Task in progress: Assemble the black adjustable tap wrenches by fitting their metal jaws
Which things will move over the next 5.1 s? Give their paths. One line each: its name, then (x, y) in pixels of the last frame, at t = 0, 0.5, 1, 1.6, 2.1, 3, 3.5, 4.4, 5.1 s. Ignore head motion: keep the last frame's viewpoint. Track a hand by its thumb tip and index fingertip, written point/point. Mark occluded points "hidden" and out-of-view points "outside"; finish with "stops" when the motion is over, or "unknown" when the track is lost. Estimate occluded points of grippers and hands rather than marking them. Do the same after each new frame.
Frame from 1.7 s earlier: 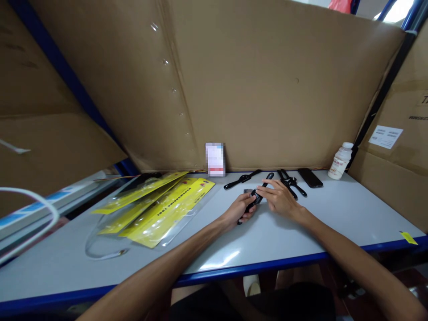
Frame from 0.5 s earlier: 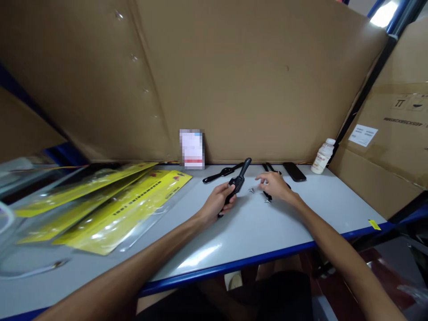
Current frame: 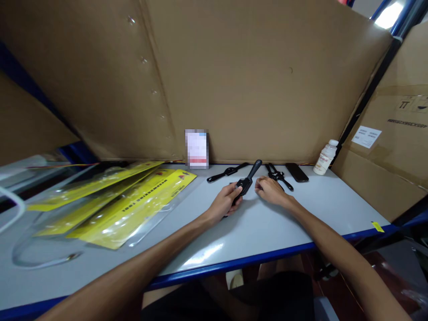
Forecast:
black watch-shaped tap wrench: (245, 185) (248, 195) (245, 199) (241, 203) (247, 200) stops
tiny silver metal jaw: (256, 190) (253, 180) (243, 193) (244, 195) (247, 195) (247, 196) (248, 198) hidden (245, 196)
left hand: (247, 187)/(240, 192) (250, 195)/(242, 200) (250, 197)/(244, 200) (251, 200)/(246, 201) (250, 200)/(246, 202) (248, 202)/(245, 202) (250, 204)/(247, 205) (249, 204)/(246, 203) (249, 202)/(245, 201)
right hand: (258, 189)/(256, 190) (253, 180)/(252, 180) (245, 190)/(243, 192) (246, 192)/(243, 196) (246, 188)/(245, 192) (246, 190)/(253, 197) (246, 192)/(248, 196) (252, 194)/(244, 200) (248, 194)/(246, 192)

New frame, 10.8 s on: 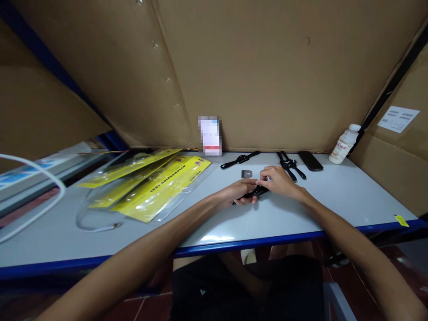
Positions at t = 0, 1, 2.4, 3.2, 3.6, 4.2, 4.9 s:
right hand: (257, 182)/(263, 185) (257, 181)/(265, 186) (256, 182)/(267, 191) (259, 180)/(268, 189) (260, 179)/(270, 188) (261, 180)/(263, 184) (267, 182)/(267, 186)

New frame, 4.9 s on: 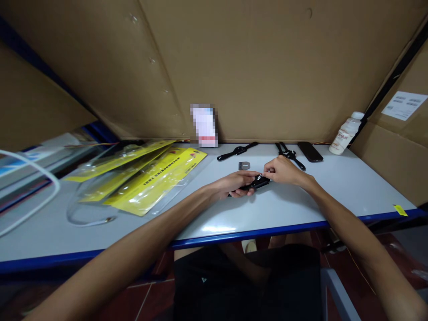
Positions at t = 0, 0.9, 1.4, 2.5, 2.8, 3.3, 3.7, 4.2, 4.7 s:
black watch-shaped tap wrench: (259, 182) (258, 183) (257, 184) (258, 192) (263, 182) (287, 150) (281, 154) (274, 156) (272, 153)
left hand: (254, 180)/(263, 176) (257, 181)/(263, 180) (258, 181)/(261, 180) (256, 190)/(258, 189) (255, 178)/(259, 181) (228, 152)/(230, 145) (237, 164)/(237, 157) (235, 163)/(233, 156) (237, 161)/(234, 155)
right hand: (265, 173)/(265, 178) (260, 179)/(260, 177) (258, 174)/(264, 180) (255, 188)/(260, 185) (256, 174)/(274, 180) (283, 148)/(288, 160) (282, 158)/(285, 154) (277, 159)/(277, 159) (244, 169)/(245, 163)

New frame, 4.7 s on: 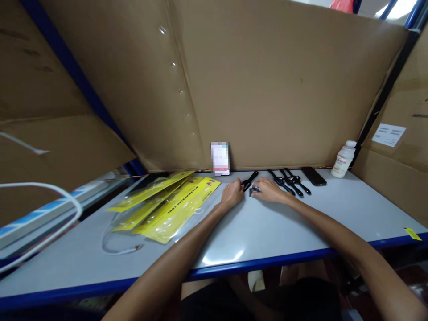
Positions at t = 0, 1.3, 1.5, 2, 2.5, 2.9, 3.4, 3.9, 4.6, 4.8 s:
black watch-shaped tap wrench: (245, 184) (260, 192) (259, 195) (258, 195) (257, 190) (260, 190) (258, 187) (260, 188) (264, 192) (265, 194)
small square gray plate: (254, 190) (277, 207) (277, 207) (277, 207) (276, 205) (275, 205) (266, 187) (263, 192) stops
left hand: (247, 187)/(244, 182) (257, 190)/(258, 194) (257, 188)/(260, 197) (259, 192)/(262, 193) (256, 188)/(259, 190) (257, 187)/(257, 194) (253, 185)/(256, 189) (255, 185)/(254, 192) (261, 186)/(258, 196) (264, 189)/(261, 198)

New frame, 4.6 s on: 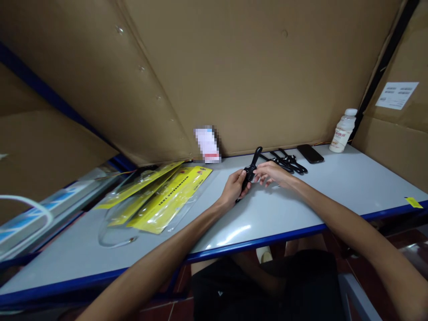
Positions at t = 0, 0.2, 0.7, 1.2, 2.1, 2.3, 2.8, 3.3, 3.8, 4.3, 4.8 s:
left hand: (250, 169)/(249, 179) (254, 171)/(253, 180) (252, 173)/(258, 174) (251, 173)/(254, 164) (254, 175)/(255, 178) (254, 172)/(252, 180) (251, 169)/(248, 177) stops
right hand: (252, 172)/(255, 176) (250, 171)/(255, 176) (252, 170)/(256, 174) (251, 169)/(254, 174) (249, 169)/(254, 174) (249, 168)/(254, 174) (252, 171)/(257, 174) (253, 171)/(257, 173) (253, 171)/(256, 173) (253, 171)/(257, 173) (289, 184)/(285, 181)

